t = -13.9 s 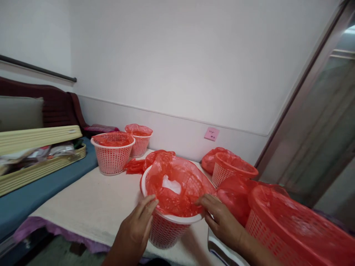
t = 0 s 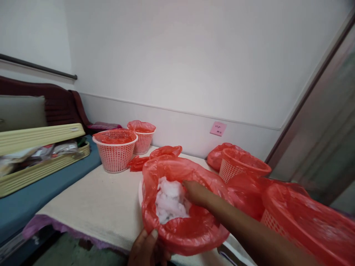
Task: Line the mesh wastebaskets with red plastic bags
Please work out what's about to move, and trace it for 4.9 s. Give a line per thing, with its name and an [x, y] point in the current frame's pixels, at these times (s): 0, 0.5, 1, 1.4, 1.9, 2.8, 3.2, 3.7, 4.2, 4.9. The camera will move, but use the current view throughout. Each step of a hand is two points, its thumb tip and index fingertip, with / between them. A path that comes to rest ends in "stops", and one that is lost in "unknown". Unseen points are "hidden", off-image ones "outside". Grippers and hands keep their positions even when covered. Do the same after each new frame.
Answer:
white mesh wastebasket: [179, 214] [178, 217] [178, 219] [178, 221] [177, 218] [176, 212] [172, 222] [177, 229] stops
red plastic bag: [185, 202] [188, 199] [187, 200] [188, 201] [183, 197] [177, 207] [174, 219] [174, 221] stops
right hand: [185, 194]/[183, 189] [179, 223]/[171, 210] [184, 244]/[168, 227] [193, 245]/[175, 233] [221, 242]/[208, 231] [216, 202]/[217, 203] [217, 212]/[215, 211] [224, 231]/[217, 222] [224, 232]/[215, 220] [223, 235]/[217, 223]

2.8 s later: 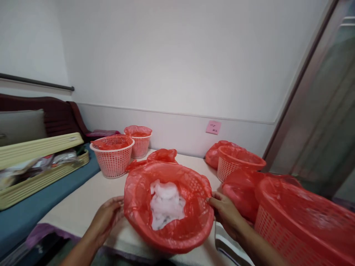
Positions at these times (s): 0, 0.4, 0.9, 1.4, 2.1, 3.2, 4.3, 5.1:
white mesh wastebasket: [168, 211] [163, 221] [166, 225] [166, 224] [166, 224] [165, 219] [169, 218] [170, 210]
red plastic bag: [169, 205] [163, 216] [163, 219] [162, 219] [162, 220] [164, 216] [170, 213] [172, 199]
left hand: [122, 200]/[122, 196] [176, 191]/[181, 188] [180, 171]/[181, 170] [180, 167]/[178, 172] [187, 174]/[182, 175] [133, 179]/[126, 186] [135, 195]/[140, 194] unknown
right hand: [205, 199]/[207, 200] [205, 207]/[205, 207] [210, 224]/[206, 217] [209, 225]/[204, 215] [208, 227]/[204, 217] [206, 214]/[204, 211] [207, 210]/[205, 209] [202, 197]/[203, 202]

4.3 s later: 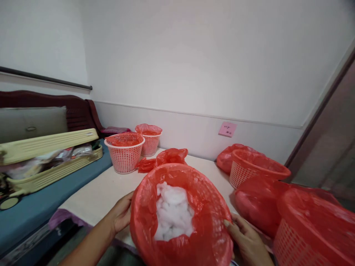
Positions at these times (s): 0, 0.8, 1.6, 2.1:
white mesh wastebasket: [179, 220] [180, 212] stops
red plastic bag: [180, 214] [183, 200] stops
right hand: [221, 217]/[219, 215] [216, 202]/[217, 208] [218, 202]/[216, 206] [221, 205]/[217, 208]

